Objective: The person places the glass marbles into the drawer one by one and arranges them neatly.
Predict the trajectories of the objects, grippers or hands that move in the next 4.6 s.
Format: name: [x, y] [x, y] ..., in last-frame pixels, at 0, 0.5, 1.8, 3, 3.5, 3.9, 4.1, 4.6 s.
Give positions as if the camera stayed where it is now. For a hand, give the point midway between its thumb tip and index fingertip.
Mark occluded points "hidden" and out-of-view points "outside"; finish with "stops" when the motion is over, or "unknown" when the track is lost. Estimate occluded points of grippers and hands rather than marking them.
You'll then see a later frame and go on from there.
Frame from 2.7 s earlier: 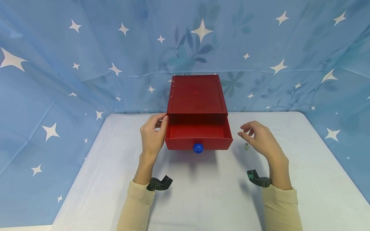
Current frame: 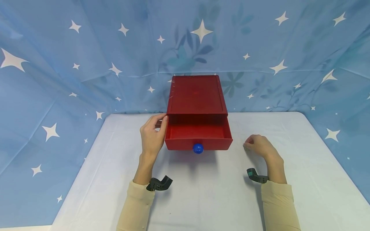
clear glass marble: hidden [244, 142] [244, 134] [245, 131] stops
right hand: [249, 146] [248, 143] [249, 135] [251, 132] stops

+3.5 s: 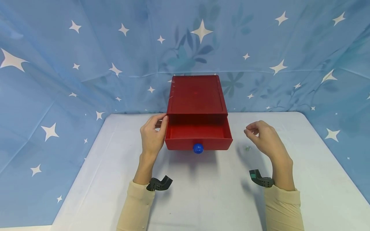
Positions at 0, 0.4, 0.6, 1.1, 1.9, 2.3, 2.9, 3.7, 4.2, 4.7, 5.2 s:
clear glass marble: [245, 130] [245, 129] [245, 130] [245, 129] [243, 126] [243, 126] [242, 125] [240, 126] [233, 126] [231, 125] hidden
right hand: [251, 131] [251, 131] [250, 130] [250, 129] [248, 128] [247, 127] [247, 127] [245, 128] [239, 128] [236, 127] [231, 131]

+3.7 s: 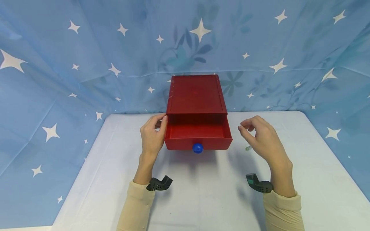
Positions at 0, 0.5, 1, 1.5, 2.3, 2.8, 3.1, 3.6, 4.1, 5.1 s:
clear glass marble: [240, 125] [233, 126] [231, 124] hidden hidden hidden hidden hidden hidden hidden
right hand: [245, 128] [239, 128] [235, 127] [230, 130] [244, 124] [248, 124] [249, 124] [248, 126] [249, 131] [250, 143]

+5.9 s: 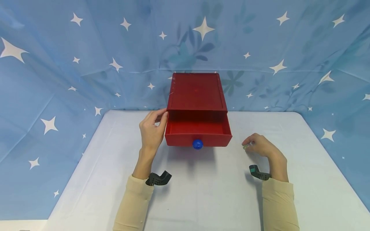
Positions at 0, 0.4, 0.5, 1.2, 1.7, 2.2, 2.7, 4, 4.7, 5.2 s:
greenish glass marble: [245, 148] [244, 148] [244, 148] [246, 143] [247, 138] [248, 134] [248, 132] [248, 124] [243, 121] [230, 123]
right hand: [248, 148] [248, 148] [248, 148] [249, 144] [250, 139] [251, 136] [252, 133] [251, 127] [246, 123] [233, 126]

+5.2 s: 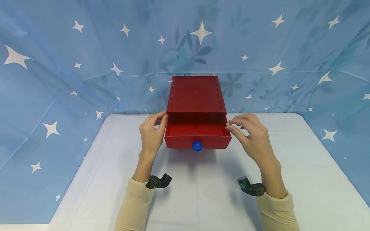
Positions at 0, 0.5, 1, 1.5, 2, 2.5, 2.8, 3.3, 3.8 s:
greenish glass marble: [228, 124] [221, 134] hidden hidden hidden hidden hidden hidden hidden
right hand: [232, 127] [229, 129] [229, 128] [235, 125] [242, 122] [245, 121] [246, 122] stops

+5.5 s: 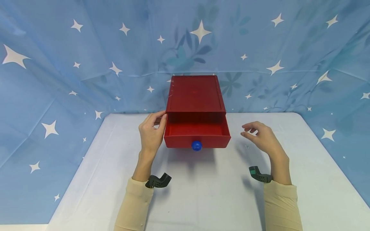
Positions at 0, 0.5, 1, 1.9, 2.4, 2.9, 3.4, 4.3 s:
bluish glass marble: [247, 147] [247, 147] [247, 147] [247, 148] [247, 148] [249, 144] [250, 142] [250, 134]
right hand: [246, 131] [249, 137] [250, 144] [250, 149] [251, 148] [252, 145] [253, 143] [254, 135]

